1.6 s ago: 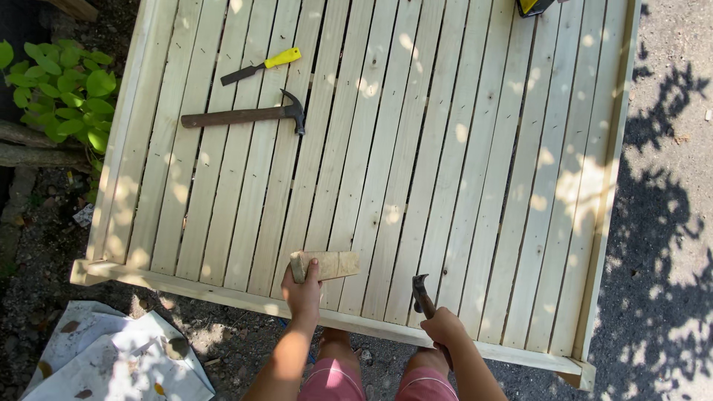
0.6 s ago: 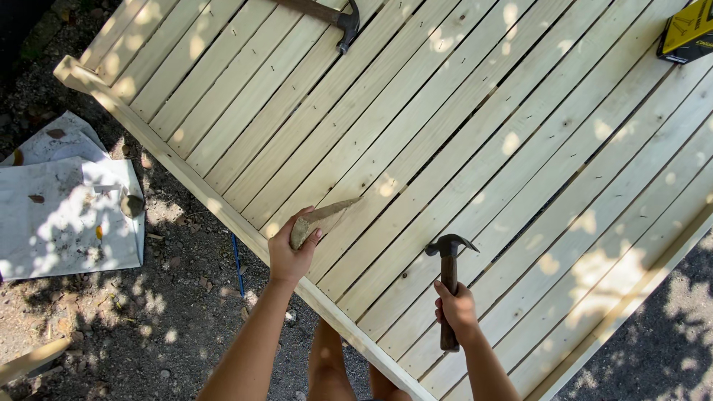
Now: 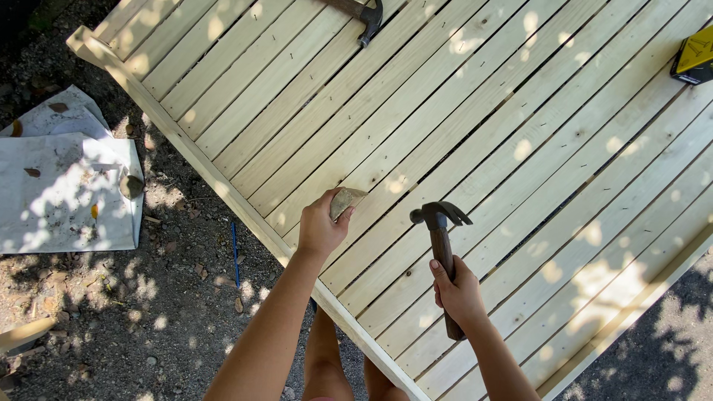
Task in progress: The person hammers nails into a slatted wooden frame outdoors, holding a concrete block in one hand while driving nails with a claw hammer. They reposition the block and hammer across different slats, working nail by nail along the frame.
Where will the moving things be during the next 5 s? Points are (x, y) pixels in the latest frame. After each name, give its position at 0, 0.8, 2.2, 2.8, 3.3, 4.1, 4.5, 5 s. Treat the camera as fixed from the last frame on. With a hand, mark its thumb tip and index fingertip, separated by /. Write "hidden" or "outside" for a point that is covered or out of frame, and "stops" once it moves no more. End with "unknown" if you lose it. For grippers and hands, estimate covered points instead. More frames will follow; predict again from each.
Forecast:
wedge-shaped wooden block: (345, 202) (351, 198) (354, 199) (363, 194) (361, 197) (346, 221) (319, 191) (314, 174)
claw hammer with dark wooden handle: (443, 256) (354, 259) (414, 252) (415, 200) (415, 202) (420, 212) (421, 213) (408, 231)
left hand: (356, 203)/(346, 184) (360, 207)/(353, 189) (365, 204)/(359, 183) (373, 198)/(368, 178) (370, 201)/(365, 179) (353, 226)/(348, 200) (330, 192)/(322, 174) (328, 180)/(323, 175)
right hand: (431, 260)/(436, 275) (355, 280)/(372, 265) (395, 265)/(403, 264) (403, 196)/(413, 205) (405, 204)/(416, 211) (408, 206)/(414, 220) (411, 204)/(412, 219) (403, 220)/(397, 235)

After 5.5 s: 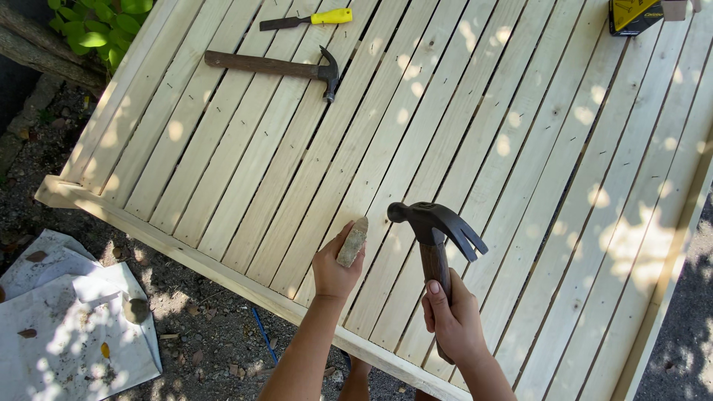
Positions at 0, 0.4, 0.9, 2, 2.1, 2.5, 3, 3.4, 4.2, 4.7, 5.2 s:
wedge-shaped wooden block: (353, 241) (362, 236) (353, 239) (345, 241) (346, 242) (345, 243) (345, 242) (344, 241) (349, 220) (370, 207) (373, 194)
claw hammer with dark wooden handle: (435, 262) (389, 318) (362, 309) (431, 301) (428, 303) (434, 302) (433, 297) (434, 298) (438, 294) (426, 280) (419, 269)
left hand: (362, 243)/(352, 223) (367, 253)/(353, 227) (363, 246)/(348, 227) (356, 243)/(344, 226) (356, 242)/(345, 226) (356, 243)/(345, 225) (356, 243)/(343, 224) (356, 244)/(344, 225) (360, 223)/(354, 219) (377, 220)/(374, 174) (378, 211)/(375, 183)
right hand: (429, 281)/(426, 292) (393, 339)/(400, 319) (370, 335)/(386, 322) (417, 309)/(423, 317) (419, 304)/(422, 318) (432, 294)/(427, 314) (430, 290)/(429, 310) (430, 292)/(430, 312) (433, 285)/(433, 306) (420, 274)/(423, 298) (413, 263)/(416, 284)

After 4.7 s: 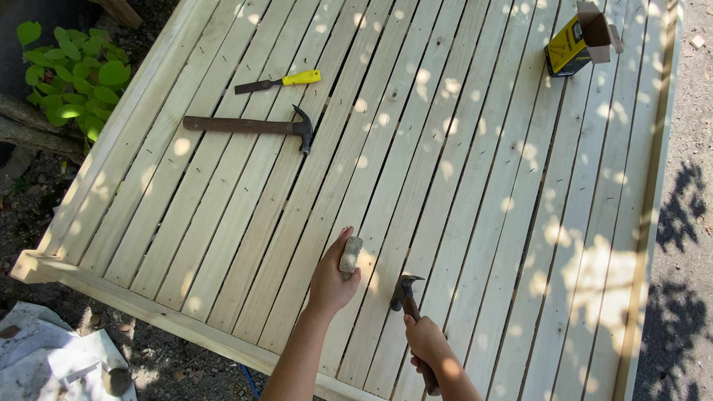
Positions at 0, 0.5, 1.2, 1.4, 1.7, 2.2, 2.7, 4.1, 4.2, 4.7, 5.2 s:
wedge-shaped wooden block: (350, 255) (352, 241) (338, 264) (321, 261) (321, 269) (334, 274) (325, 273) (300, 276) (291, 276) (310, 278) (352, 281)
claw hammer with dark wooden handle: (413, 319) (405, 309) (413, 311) (415, 312) (413, 313) (416, 318) (394, 264) (395, 265) (397, 273) (395, 286) (374, 366)
left hand: (358, 266)/(351, 224) (359, 256)/(354, 230) (348, 271)/(346, 248) (333, 267)/(328, 242) (331, 272)/(324, 250) (344, 285)/(343, 259) (336, 273)/(327, 253) (308, 276)/(293, 259) (298, 277)/(281, 261) (323, 286)/(314, 261) (355, 292)/(343, 257)
right hand: (407, 313)/(412, 337) (398, 303)/(404, 324) (405, 301)/(410, 326) (407, 304)/(412, 328) (406, 305)/(412, 329) (404, 316)/(420, 337) (383, 270)/(394, 279) (384, 261)/(389, 276) (386, 268)/(392, 283) (386, 284)/(389, 301) (362, 369)/(377, 358)

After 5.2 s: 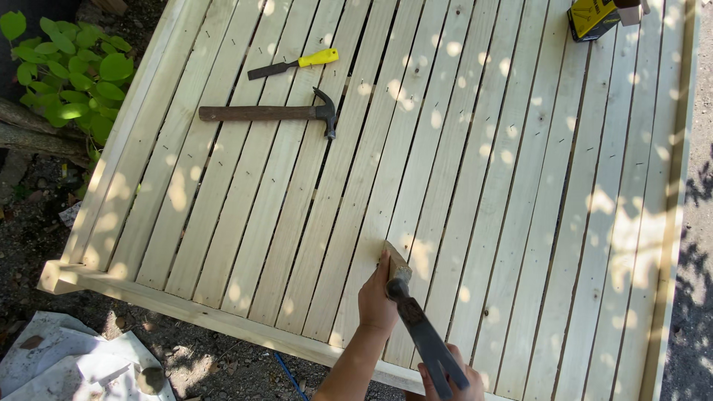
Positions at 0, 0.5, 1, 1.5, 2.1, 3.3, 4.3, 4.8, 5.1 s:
claw hammer with dark wooden handle: (432, 348) (424, 341) (434, 329) (442, 335) (466, 340) (472, 333) (408, 231) (411, 225) (436, 195)
left hand: (399, 276)/(386, 243) (396, 278)/(380, 243) (394, 279)/(378, 245) (399, 282)/(379, 243) (420, 279)/(394, 246) stops
right hand: (421, 351)/(433, 339) (415, 353)/(427, 338) (424, 334)/(438, 320) (435, 338)/(449, 324) (442, 346)/(456, 330) (461, 351)/(471, 329) (400, 235)/(414, 239) (401, 230)/(412, 231) (417, 220)/(420, 215)

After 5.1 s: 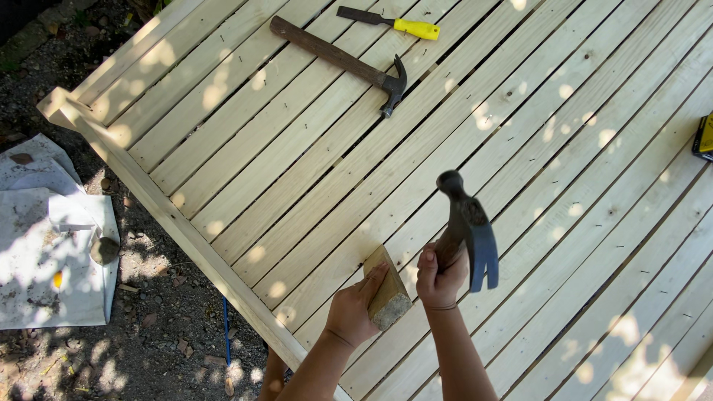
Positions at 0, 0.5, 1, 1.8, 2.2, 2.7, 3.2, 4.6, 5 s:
wedge-shaped wooden block: (387, 288) (388, 288) (361, 296) (301, 211) (286, 202) (293, 202) (303, 215) (353, 248) (355, 243)
claw hammer with dark wooden handle: (459, 232) (415, 243) (417, 253) (410, 311) (394, 302) (378, 285) (382, 273) (353, 342) (347, 324)
left hand: (392, 303)/(383, 259) (396, 302)/(385, 262) (373, 299)/(370, 273) (313, 214)/(304, 199) (295, 209)/(293, 188) (294, 205)/(294, 189) (311, 211)/(307, 210) (356, 260)/(360, 211) (352, 255)/(357, 210)
right hand: (425, 246)/(431, 243) (401, 250)/(413, 256) (408, 250)/(410, 265) (410, 303)/(403, 320) (387, 294)/(383, 311) (369, 279)/(371, 297) (373, 266)/(375, 282) (338, 349)/(365, 339) (336, 340)/(362, 328)

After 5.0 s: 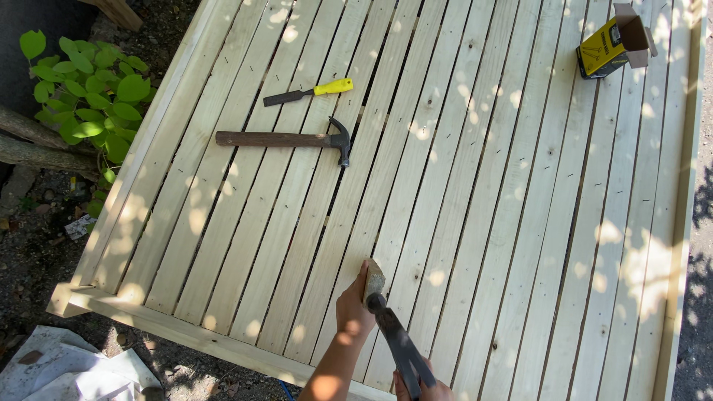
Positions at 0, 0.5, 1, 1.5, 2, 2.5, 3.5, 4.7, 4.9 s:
wedge-shaped wooden block: (373, 280) (372, 274) (373, 272) (372, 274) (371, 283) (374, 288) (374, 286) (362, 292) (324, 274)
claw hammer with dark wooden handle: (401, 348) (394, 334) (397, 334) (397, 337) (433, 322) (394, 261) (386, 249) (408, 271) (414, 269)
left hand: (375, 290)/(362, 253) (378, 288)/(361, 257) (377, 285)/(363, 255) (374, 284)/(362, 253) (379, 291)/(363, 260) (381, 291)/(362, 260) (378, 293)/(363, 260) (373, 289)/(355, 266) (342, 274)/(338, 274)
right hand: (400, 365)/(415, 345) (400, 372)/(411, 349) (396, 368)/(407, 340) (397, 368)/(408, 343) (416, 346)/(433, 336) (385, 274)/(392, 261) (382, 260)/(395, 258) (399, 279)/(411, 284) (403, 276)/(412, 285)

